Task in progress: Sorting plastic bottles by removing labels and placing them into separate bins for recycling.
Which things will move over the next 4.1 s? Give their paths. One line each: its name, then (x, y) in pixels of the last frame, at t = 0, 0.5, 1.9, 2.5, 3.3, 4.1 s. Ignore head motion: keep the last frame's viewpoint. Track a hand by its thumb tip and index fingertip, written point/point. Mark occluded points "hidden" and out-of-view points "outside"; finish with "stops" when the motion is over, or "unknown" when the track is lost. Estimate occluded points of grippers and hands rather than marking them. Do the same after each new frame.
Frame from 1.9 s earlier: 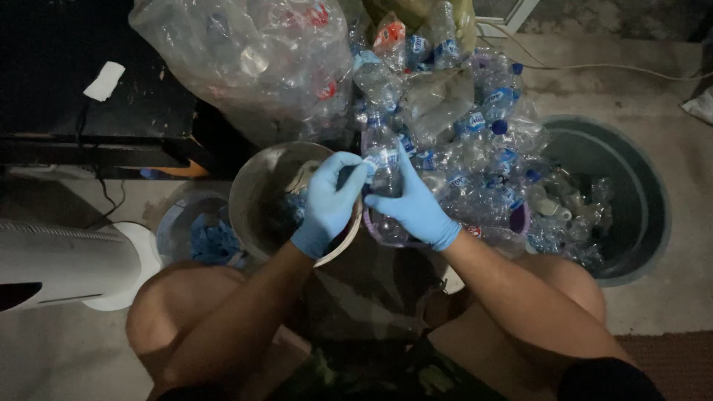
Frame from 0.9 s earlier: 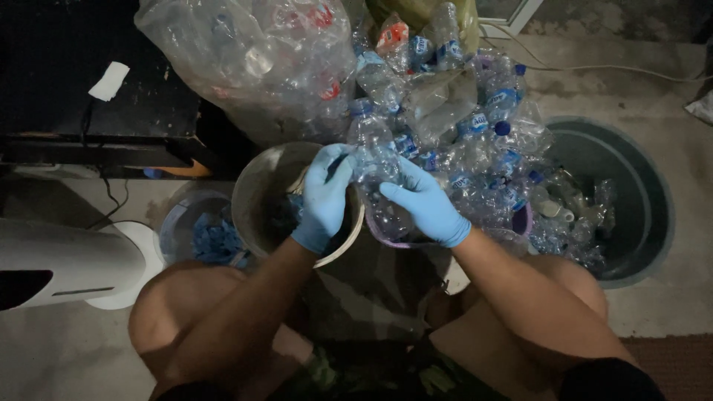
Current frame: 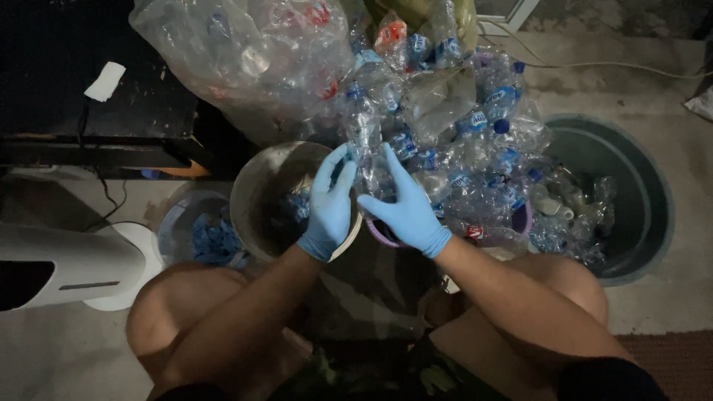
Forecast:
clear plastic bottle: (371, 158) (382, 155) (345, 187) (353, 184) (357, 179) (355, 188)
left hand: (353, 162)/(345, 144) (352, 162)/(348, 141) (333, 132)/(351, 118) (376, 148)/(361, 141) (379, 153)/(361, 140) (368, 137)/(367, 143)
right hand: (358, 196)/(386, 140) (410, 169)/(390, 149) (373, 217)/(337, 213) (337, 216)/(338, 209) (354, 206)/(350, 201) (343, 207)/(343, 212)

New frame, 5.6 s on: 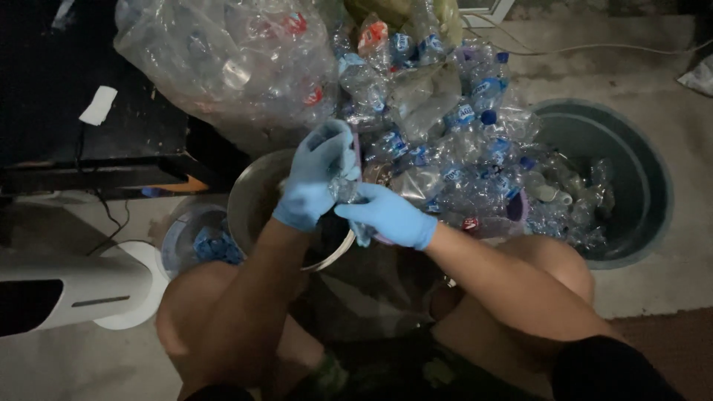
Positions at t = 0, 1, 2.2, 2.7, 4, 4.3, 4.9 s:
clear plastic bottle: (348, 187) (364, 163) (579, 199) (562, 196) hidden hidden hidden
clear Aqua water bottle: (496, 193) (496, 193) (496, 193) (496, 193) (569, 150) (539, 123) (367, 180)
dark blue bottle cap: (526, 163) (526, 163) (526, 163) (526, 163) (633, 113) (627, 96) (377, 125)
blue Aqua bottle label: (508, 186) (508, 186) (508, 186) (508, 186) (580, 145) (554, 118) (367, 182)
left hand: (350, 136)/(350, 130) (343, 134)/(344, 124) (389, 211)/(381, 191) (391, 210)/(383, 191) (388, 211)/(378, 193) (386, 210)/(376, 191) (390, 207)/(359, 155)
right hand: (337, 212)/(340, 212) (371, 194)/(376, 182) (591, 187)/(584, 194) (571, 208)/(571, 201) (610, 122)/(610, 117) (593, 98)/(598, 92) (383, 174)/(409, 107)

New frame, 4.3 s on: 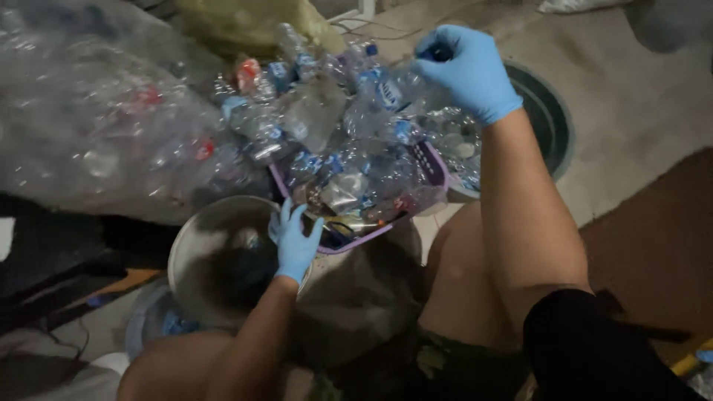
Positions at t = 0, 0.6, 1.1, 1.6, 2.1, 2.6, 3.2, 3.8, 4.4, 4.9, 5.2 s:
clear Aqua water bottle: (382, 100) (260, 207) (286, 190) (277, 231) (287, 227) (282, 237) (284, 237) (296, 231) (302, 221) (291, 224) (300, 221)
dark blue bottle cap: (439, 52) (247, 156) (248, 135) (218, 205) (231, 207) (216, 226) (213, 226) (234, 218) (250, 213) (229, 225) (240, 217)
blue Aqua bottle label: (390, 92) (258, 208) (280, 182) (273, 225) (277, 224) (281, 231) (285, 230) (290, 226) (298, 219) (292, 221) (298, 218)
left hand: (321, 222)/(305, 208) (300, 219)/(255, 186) (266, 197)/(255, 176) (207, 212)/(208, 183) (228, 210)/(226, 194) (215, 228)/(213, 210) (217, 228)/(216, 205) (234, 221)/(236, 202) (253, 212)/(252, 201) (229, 229)/(229, 204) (244, 220)/(235, 204)
right hand: (416, 64)/(416, 58) (261, 197)/(255, 132) (270, 215)/(262, 187) (284, 252)/(265, 228) (280, 256)/(268, 220) (291, 261)/(271, 240) (298, 258)/(274, 235) (295, 263)/(279, 220) (308, 244)/(296, 203) (298, 249)/(285, 205) (307, 239)/(292, 198)

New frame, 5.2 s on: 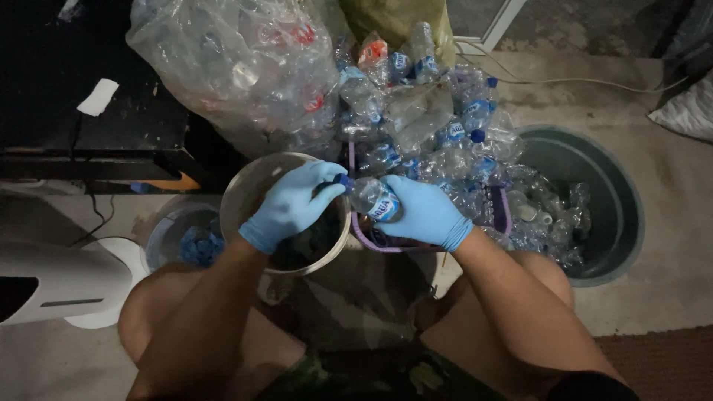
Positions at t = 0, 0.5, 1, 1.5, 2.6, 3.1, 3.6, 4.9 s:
clear Aqua water bottle: (387, 208) (385, 206) (386, 204) (349, 203) (337, 192) (368, 181) (401, 186) (353, 248)
dark blue bottle cap: (342, 180) (337, 180) (282, 180) (193, 215) hidden hidden hidden hidden
blue Aqua bottle label: (383, 205) (382, 202) (380, 199) (342, 198) (332, 184) (364, 167) (399, 169) (355, 233)
left hand: (344, 184)/(344, 167) (342, 185)/(346, 161) (293, 187)/(288, 171) (204, 217)/(196, 208) (276, 160)/(271, 147) (372, 143)/(365, 129) (403, 146)/(398, 128) (384, 225)/(368, 210)
right hand: (380, 227)/(383, 184) (378, 225)/(381, 180) (372, 226)/(382, 185) (334, 230)/(339, 184) (316, 214)/(324, 178) (354, 213)/(368, 182) (373, 226)/(391, 191) (374, 234)/(378, 222)

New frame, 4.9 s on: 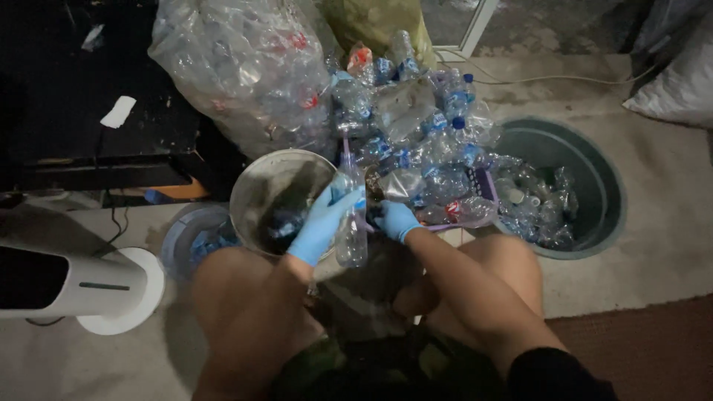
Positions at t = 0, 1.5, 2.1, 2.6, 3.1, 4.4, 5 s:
clear Aqua water bottle: (352, 212) (338, 194) (344, 197) (342, 199) (338, 197) (387, 200) (388, 202)
dark-handled scissors: (378, 212) (374, 225) (377, 233) (397, 204) (385, 198) hidden hidden
blue Aqua bottle label: (353, 198) (335, 181) (340, 183) (338, 187) (334, 185) (386, 193) (388, 195)
left hand: (377, 186)/(363, 180) (337, 177)/(345, 179) (341, 180)/(344, 184) (333, 180)/(347, 186) (334, 178)/(335, 178) (380, 198)/(380, 197) (380, 198)/(379, 196)
right hand: (373, 220)/(377, 210) (375, 226)/(366, 232) (372, 235)/(367, 234) (387, 210)/(383, 204) (391, 215)/(391, 201) (382, 194)/(392, 194) (386, 195)/(393, 190)

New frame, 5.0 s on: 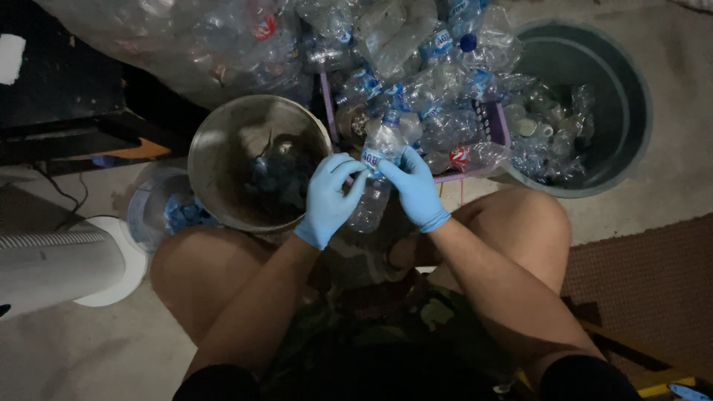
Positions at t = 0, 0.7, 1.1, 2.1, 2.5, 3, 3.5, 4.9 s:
clear Aqua water bottle: (377, 173) (378, 175) (378, 170) (367, 170) (368, 168) (369, 174) (367, 171) (350, 202)
blue Aqua bottle label: (375, 163) (376, 160) (374, 161) (356, 157) (350, 155) (339, 163) (339, 167) hidden
left hand: (366, 170)/(365, 169) (355, 165)/(356, 162) (355, 165)/(353, 164) (343, 158)/(340, 157) (353, 162)/(340, 153) (347, 156)/(348, 149) (342, 162)/(337, 157) (296, 169)/(359, 126)
right hand: (374, 161)/(382, 152) (386, 154)/(393, 146) (387, 156)/(393, 142) (366, 178)/(380, 140) (370, 173)/(376, 142) (357, 186)/(370, 149) (355, 183)/(364, 158) (360, 206)/(334, 218)

